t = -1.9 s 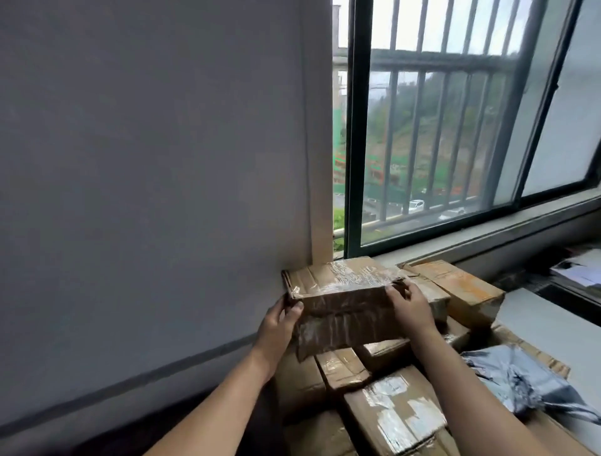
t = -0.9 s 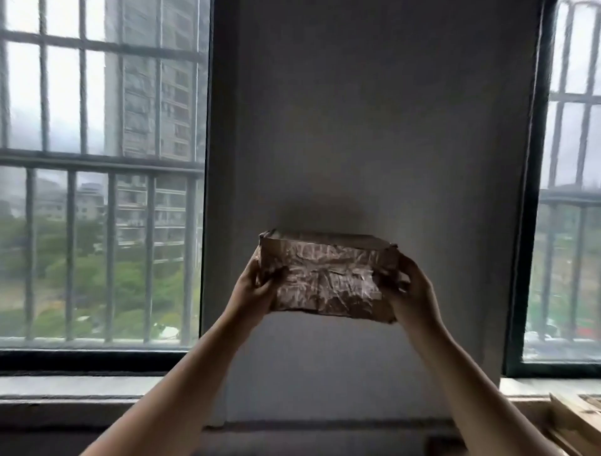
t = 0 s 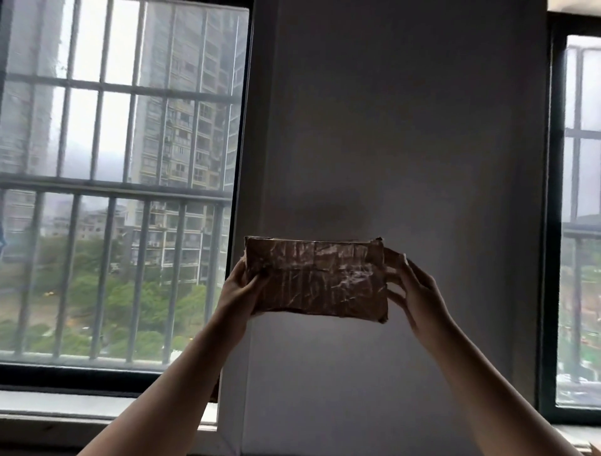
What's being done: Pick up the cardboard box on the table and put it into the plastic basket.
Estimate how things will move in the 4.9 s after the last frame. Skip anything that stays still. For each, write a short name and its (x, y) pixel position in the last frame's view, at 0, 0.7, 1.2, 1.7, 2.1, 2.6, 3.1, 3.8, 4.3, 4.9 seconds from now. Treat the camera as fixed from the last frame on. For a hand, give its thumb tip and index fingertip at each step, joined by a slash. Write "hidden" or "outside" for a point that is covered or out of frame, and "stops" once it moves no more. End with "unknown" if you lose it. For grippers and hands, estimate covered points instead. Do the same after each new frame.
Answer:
taped cardboard box with white label marked 69: (317, 279) (313, 281) (312, 285) (318, 292) (320, 293) (305, 292) (311, 291) (308, 296) (295, 307) (289, 298)
left hand: (278, 269)/(269, 254) (251, 268)/(253, 266) (258, 267)/(249, 261) (271, 270)/(283, 267) (302, 289)/(304, 276) (277, 295)/(283, 285) (255, 284)/(263, 279) (263, 291)/(269, 293) (236, 304)/(259, 310) (235, 317)/(249, 314)
right hand: (389, 259)/(377, 251) (374, 272)/(367, 259) (352, 274)/(354, 257) (340, 281)/(351, 264) (341, 283)/(352, 268) (353, 295)/(351, 274) (359, 290)/(370, 272) (346, 294)/(361, 266) (332, 310)/(347, 273) (324, 331)/(334, 290)

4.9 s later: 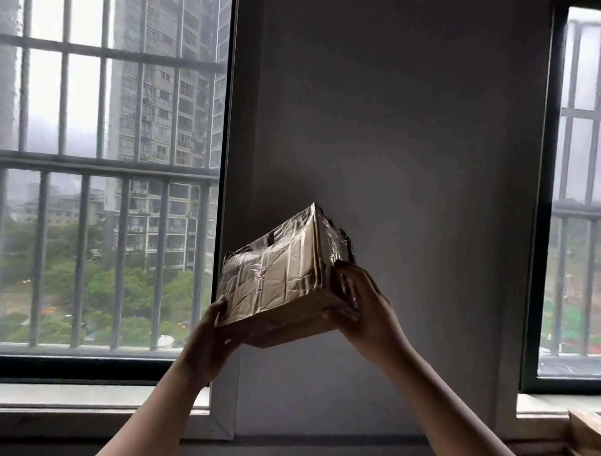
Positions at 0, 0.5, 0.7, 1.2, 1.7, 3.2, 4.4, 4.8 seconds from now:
taped cardboard box with white label marked 69: (286, 279) (309, 279) (322, 278) (319, 267) (321, 299) (313, 313) (314, 317) (324, 394)
left hand: (228, 300)/(242, 297) (250, 300)/(247, 273) (261, 300)/(255, 269) (265, 285)/(255, 276) (249, 280)/(262, 274) (258, 297)/(261, 286) (289, 323)/(286, 307) (301, 383)/(306, 388)
right hand: (325, 313)/(336, 269) (348, 321)/(367, 297) (356, 322)/(376, 305) (359, 321)/(380, 299) (374, 294)/(383, 291) (377, 278)/(366, 278) (343, 317)/(346, 289) (351, 374)/(340, 378)

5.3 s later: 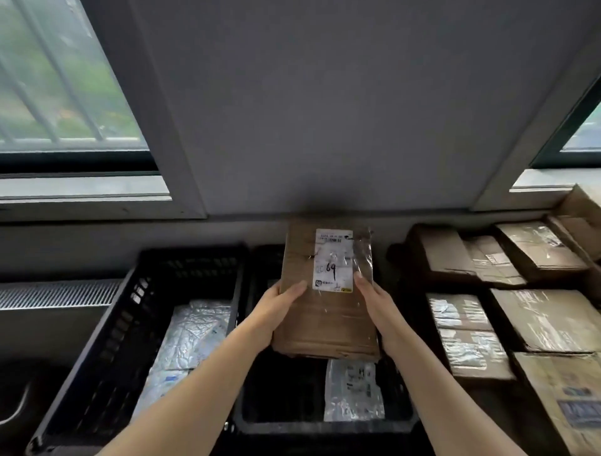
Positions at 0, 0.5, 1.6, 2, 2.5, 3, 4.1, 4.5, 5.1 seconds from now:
taped cardboard box with white label marked 69: (328, 291) (309, 343) (308, 325) (251, 254) (159, 294) (175, 312) (169, 322) stops
left hand: (307, 282)/(306, 284) (292, 329)/(288, 336) (287, 316)/(285, 316) (228, 247)/(228, 249) (137, 285)/(133, 294) (154, 316)/(147, 294) (223, 308)/(225, 323) (395, 316)/(403, 330) (467, 294)/(471, 307)
right hand: (355, 275)/(350, 275) (333, 322)/(334, 325) (331, 311)/(333, 319) (275, 241)/(276, 249) (164, 283)/(182, 289) (185, 314)/(201, 306) (215, 328)/(208, 329) (432, 335)/(417, 334) (558, 328)/(538, 327)

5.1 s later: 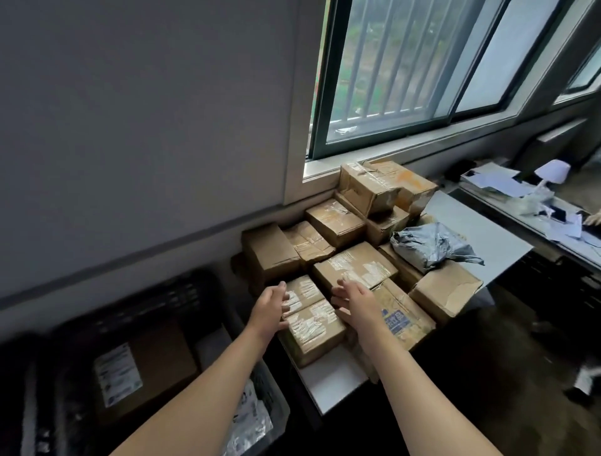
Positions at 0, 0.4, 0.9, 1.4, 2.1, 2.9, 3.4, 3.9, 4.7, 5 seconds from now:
cardboard box with blue printed logo: (398, 320) (398, 320) (398, 320) (398, 320) (384, 324) (403, 300) (397, 182) (265, 59) outside outside
left hand: (282, 282)/(291, 291) (315, 263)/(323, 274) (367, 269)/(372, 278) (371, 295)/(378, 305) (390, 343)/(382, 350) (417, 302)/(410, 304) (425, 192)/(418, 172) (264, 61)/outside unknown
right hand: (344, 281)/(334, 286) (375, 255)/(367, 261) (399, 263)/(396, 266) (410, 292)/(404, 293) (439, 332)/(440, 313) (460, 287)/(454, 266) (475, 174)/(482, 138) (364, 38)/outside outside outside

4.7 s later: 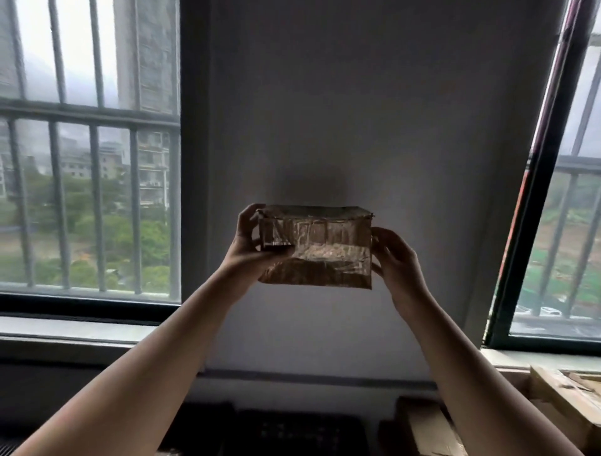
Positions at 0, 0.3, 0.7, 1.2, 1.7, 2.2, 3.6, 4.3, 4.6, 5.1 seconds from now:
cardboard box with blue printed logo: (316, 247) (317, 235) (332, 230) (354, 225) (342, 231) (321, 244) (341, 239) (324, 232) (325, 243) (320, 257)
left hand: (294, 257)/(269, 209) (291, 247)/(273, 199) (303, 235)/(293, 193) (320, 216)/(315, 193) (341, 231)/(314, 200) (316, 244)/(299, 223) (328, 228)/(321, 223) (287, 225)/(290, 226) (281, 226)/(284, 231) (275, 224)/(305, 252)
right hand: (370, 240)/(362, 233) (384, 221)/(382, 217) (395, 209)/(373, 213) (396, 217)/(392, 216) (374, 226)/(377, 213) (371, 236)/(360, 226) (380, 239)/(379, 230) (373, 241)/(372, 228) (364, 249)/(374, 235) (345, 265)/(364, 243)

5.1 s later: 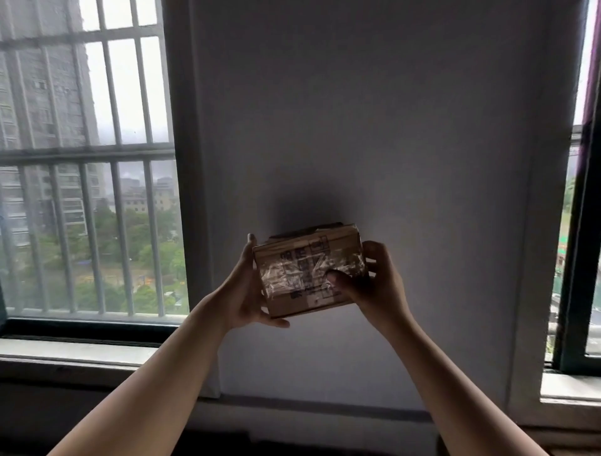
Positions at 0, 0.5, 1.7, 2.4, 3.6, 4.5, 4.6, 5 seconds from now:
cardboard box with blue printed logo: (310, 270) (309, 262) (295, 278) (303, 291) (304, 378) outside outside outside
left hand: (254, 237)/(294, 265) (271, 268)/(280, 247) (244, 248)/(272, 257) (273, 262)/(269, 263) (275, 365)/(277, 360) outside outside outside
right hand: (329, 278)/(353, 251) (331, 308)/(353, 284) (335, 287)/(336, 259) (336, 252)/(341, 256) (332, 381)/(333, 367) outside outside outside

